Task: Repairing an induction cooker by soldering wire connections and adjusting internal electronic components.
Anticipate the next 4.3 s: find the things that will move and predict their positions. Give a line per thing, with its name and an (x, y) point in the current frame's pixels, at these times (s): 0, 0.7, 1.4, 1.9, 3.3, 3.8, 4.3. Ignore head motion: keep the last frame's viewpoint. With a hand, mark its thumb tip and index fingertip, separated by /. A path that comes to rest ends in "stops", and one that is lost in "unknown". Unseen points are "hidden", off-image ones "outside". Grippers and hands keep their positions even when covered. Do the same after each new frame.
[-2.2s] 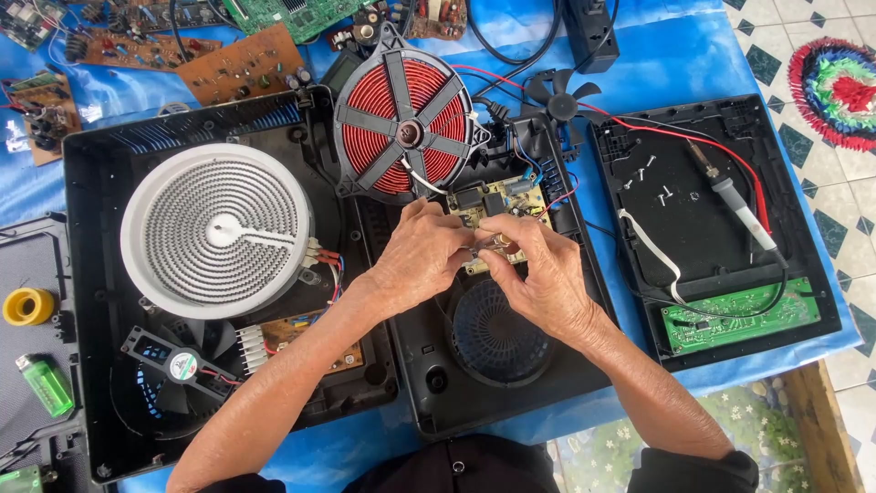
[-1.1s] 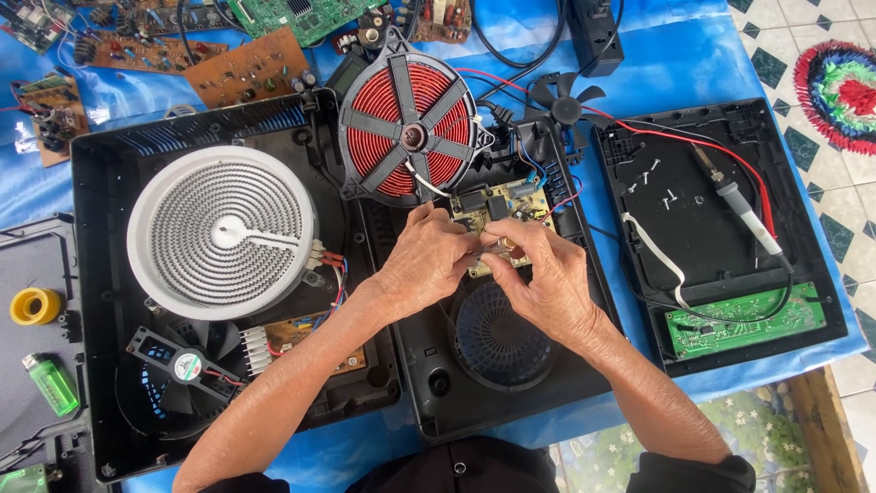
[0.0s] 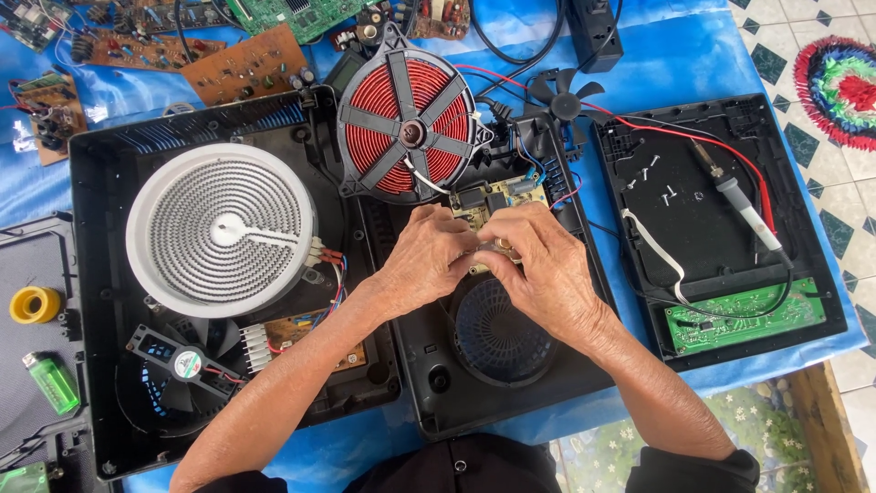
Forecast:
left hand: (477, 255)/(461, 261) (488, 260)/(474, 248) (495, 264)/(471, 252) (491, 260)/(468, 249) (459, 264)/(452, 231) stops
right hand: (480, 247)/(480, 229) (474, 248)/(495, 229) (473, 250)/(485, 210) (472, 255)/(461, 228) (484, 249)/(460, 226) (477, 249)/(462, 234) (470, 249)/(472, 231)

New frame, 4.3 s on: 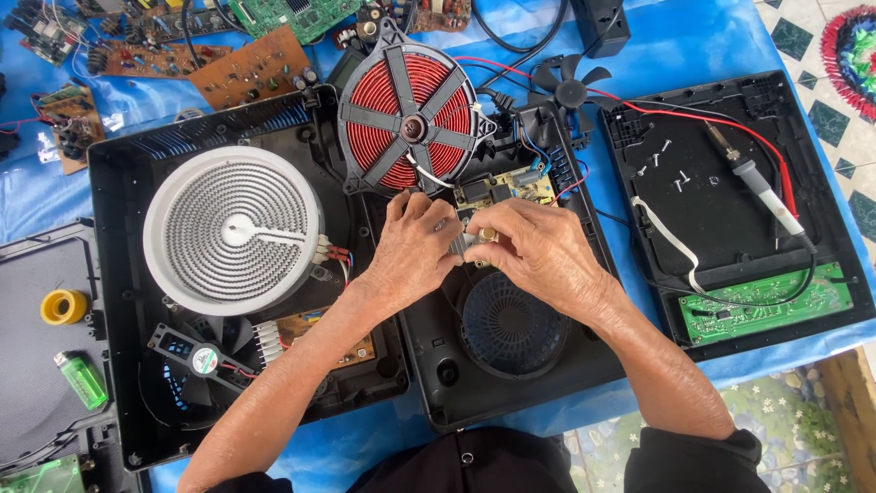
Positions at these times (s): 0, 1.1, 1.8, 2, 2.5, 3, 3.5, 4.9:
clear tester screwdriver with brass cap: (483, 236) (493, 212) (492, 212) (489, 213) (473, 208) (463, 209) (462, 195) hidden
right hand: (471, 245)/(471, 227) (485, 214)/(480, 199) (483, 215)/(480, 199) (485, 219)/(478, 205) (468, 213)/(470, 195) (456, 214)/(458, 197) (455, 196)/(470, 184) (458, 207)/(445, 189)

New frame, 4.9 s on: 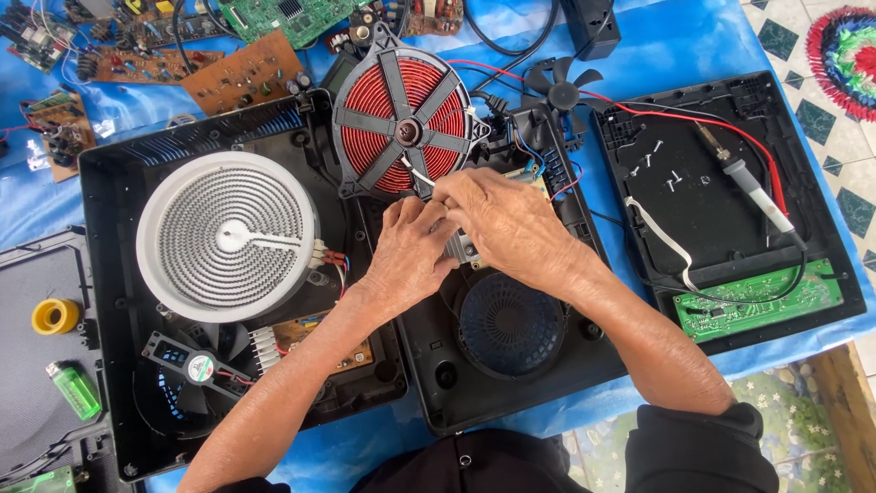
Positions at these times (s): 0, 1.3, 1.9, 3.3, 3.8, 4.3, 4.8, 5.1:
right hand: (453, 208)/(440, 191) (446, 213)/(452, 181) (444, 215)/(442, 201) (444, 194)/(451, 192) (437, 203)/(468, 193) (447, 203)/(441, 194) (450, 196)/(486, 190) (445, 188)/(484, 191)

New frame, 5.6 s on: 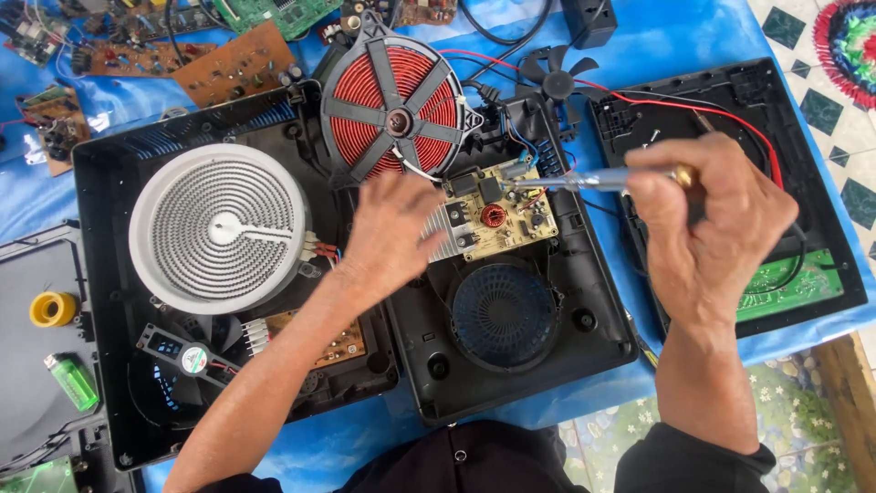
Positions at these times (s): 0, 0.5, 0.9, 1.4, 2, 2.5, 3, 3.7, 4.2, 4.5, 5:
red copper induction coil in black frame: (398, 122) (402, 117) (440, 114) (495, 158) (493, 162) (477, 173) (473, 184) (468, 192) stops
clear tester screwdriver with brass cap: (602, 179) (747, 251) (780, 250) (736, 264) (606, 191) (540, 224) (573, 238) (606, 242) stops
left hand: (441, 232)/(441, 198) (366, 106)/(347, 68) (400, 128)/(395, 101) (468, 211)/(477, 176) (478, 211)/(479, 180) (488, 216)/(492, 191) (492, 228)/(499, 208) (492, 235)/(494, 217) stops
right hand: (629, 165)/(636, 159) outside/(833, 236) (868, 258)/(825, 248) (845, 244)/(800, 241) (507, 176)/(521, 173) (518, 228)/(515, 224) (519, 235)/(520, 230) (513, 242)/(523, 241) (520, 238)/(531, 237) (522, 237)/(532, 233) (527, 241)/(539, 244)

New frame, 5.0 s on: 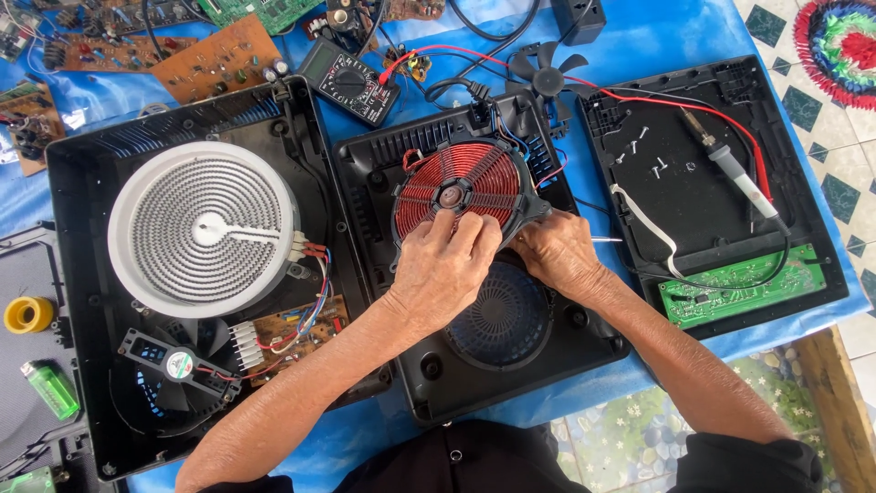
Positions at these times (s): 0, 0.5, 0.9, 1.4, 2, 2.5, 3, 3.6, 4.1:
red copper induction coil in black frame: (454, 196) (455, 197) (454, 199) (467, 204) (467, 201) (466, 209) stops
clear tester screwdriver with brass cap: (598, 240) (596, 239) (608, 246) (689, 294) (654, 292) (651, 278) (652, 247) (643, 281) (556, 251)
left hand: (481, 242)/(484, 222) (486, 240)/(485, 224) (485, 239)/(485, 226) (508, 244)/(507, 242) (420, 205)/(404, 154) (421, 199)/(412, 163) (424, 194)/(417, 163) (423, 188)/(417, 162) (416, 192)/(413, 164)
right hand: (514, 241)/(526, 244) (515, 231)/(519, 239) (504, 246)/(516, 256) (572, 262)/(574, 252) (545, 239)/(559, 216) (544, 246)/(546, 231) (558, 222)/(565, 214) (543, 237)/(544, 224) (513, 262)/(536, 208)

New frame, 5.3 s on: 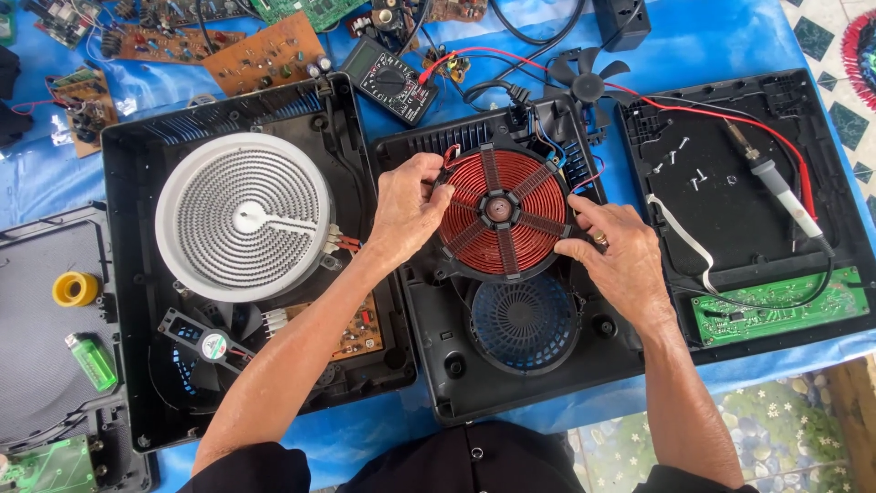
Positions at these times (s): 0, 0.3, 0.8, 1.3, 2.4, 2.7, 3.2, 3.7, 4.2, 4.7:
clear tester screwdriver with brass cap: (600, 238) (597, 237) (594, 237) (599, 240) (659, 270) (623, 242) stops
left hand: (449, 186)/(447, 161) (452, 198)/(444, 160) (461, 197)/(462, 128) (500, 135)/(498, 124) (502, 125)/(510, 133) stops
right hand: (553, 245)/(570, 199) (552, 245)/(567, 199) (559, 239)/(565, 195) (563, 238)/(568, 194) (593, 244)/(591, 233) (590, 242)/(592, 243) (587, 246)/(591, 246) (585, 244)/(587, 243) (591, 242)/(589, 248) (594, 245)/(594, 248)

